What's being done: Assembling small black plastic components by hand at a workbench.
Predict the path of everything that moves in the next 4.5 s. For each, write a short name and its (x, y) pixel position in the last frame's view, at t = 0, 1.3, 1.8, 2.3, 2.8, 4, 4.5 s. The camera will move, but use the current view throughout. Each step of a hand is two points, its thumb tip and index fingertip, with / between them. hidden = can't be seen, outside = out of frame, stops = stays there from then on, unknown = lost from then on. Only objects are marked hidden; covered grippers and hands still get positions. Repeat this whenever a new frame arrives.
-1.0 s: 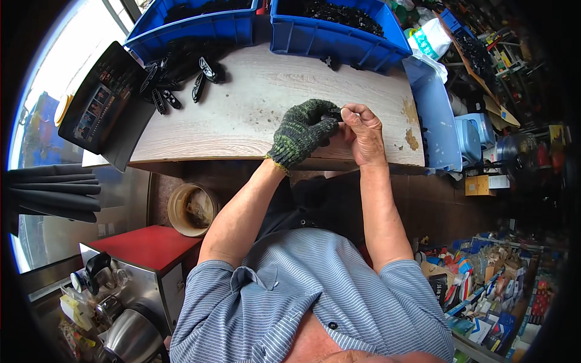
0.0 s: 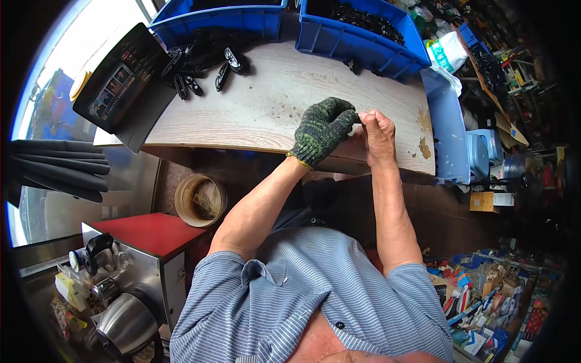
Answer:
small black plastic clip: hidden hidden hidden (363, 75) (363, 74) (346, 100) (342, 99)
left hand: (351, 114)/(349, 111) (313, 114)/(315, 103) (313, 114)/(315, 102) (314, 113)/(315, 102) (313, 113)/(314, 102) (340, 96)/(340, 94) (326, 94)/(323, 89)
right hand: (362, 111)/(365, 126) (376, 76)/(378, 77) (374, 78)/(377, 77) (369, 77)/(372, 73) (365, 77)/(368, 75) (346, 102)/(345, 106) (349, 100)/(348, 101)

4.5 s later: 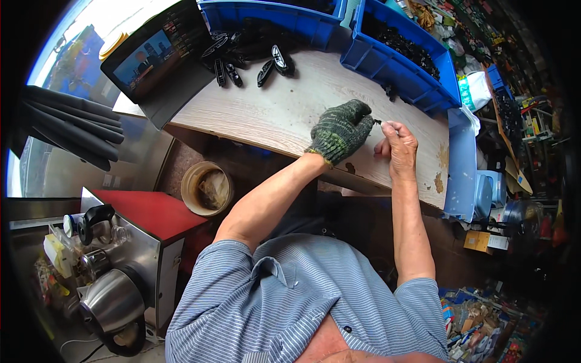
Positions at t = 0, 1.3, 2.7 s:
small black plastic clip: (377, 122) (385, 124) (390, 131)
black oval plastic shell: hidden (313, 80) (306, 70)
left hand: (365, 114)/(362, 109) (316, 108)/(321, 96) (381, 138)/(382, 128)
right hand: (383, 124)/(381, 125) (393, 125)/(391, 128) (394, 131)/(393, 130)

